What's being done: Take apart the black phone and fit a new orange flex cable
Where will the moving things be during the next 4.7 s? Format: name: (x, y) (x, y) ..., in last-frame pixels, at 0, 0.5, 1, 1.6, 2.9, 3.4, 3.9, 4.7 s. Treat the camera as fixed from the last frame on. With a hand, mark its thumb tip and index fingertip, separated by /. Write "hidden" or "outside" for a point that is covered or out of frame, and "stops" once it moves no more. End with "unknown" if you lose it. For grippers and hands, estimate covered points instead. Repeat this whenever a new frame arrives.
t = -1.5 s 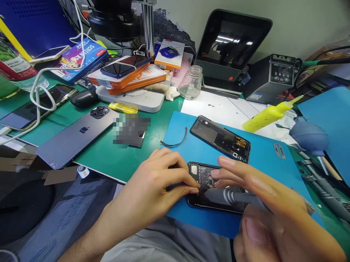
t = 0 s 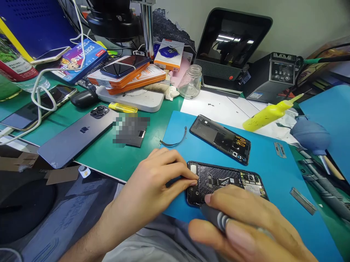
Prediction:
gray precision screwdriver: (225, 207) (223, 213) (248, 203) (240, 181) (317, 205) (336, 200) (335, 204) (333, 210)
small black speaker module: (192, 183) (192, 183) (192, 183) (192, 183) (192, 183) (192, 183) (192, 182) (183, 168)
left hand: (194, 176)/(195, 181) (195, 182)/(195, 187) (193, 174)/(197, 176) (193, 176)/(198, 179) (190, 161)/(192, 168) (184, 147)/(191, 148) (200, 195)/(201, 165) (174, 180)/(190, 164)

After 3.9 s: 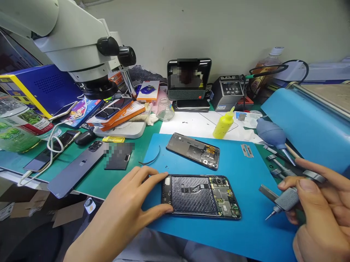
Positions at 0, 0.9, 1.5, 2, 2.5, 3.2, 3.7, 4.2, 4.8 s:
gray precision screwdriver: (288, 190) (286, 196) (257, 177) (244, 176) (250, 188) stops
small black speaker module: (167, 192) (156, 180) (144, 182) stops
orange flex cable: hidden hidden hidden hidden (183, 213) (176, 203) (180, 203) (184, 204) (191, 204)
left hand: (171, 202)/(170, 175) (144, 191)/(156, 175) (137, 179)/(144, 167) (150, 168)/(155, 169) (160, 217)/(171, 213) (157, 203)/(158, 196) (157, 195)/(158, 196) (156, 193)/(159, 194) (141, 194)/(152, 192)

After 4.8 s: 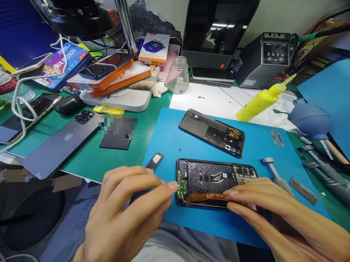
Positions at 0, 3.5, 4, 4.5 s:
orange flex cable: (214, 197) (214, 191) (220, 192) (219, 195)
left hand: (152, 183)/(170, 184) (173, 193)/(185, 190) (171, 195)/(185, 188) (173, 192)/(186, 193)

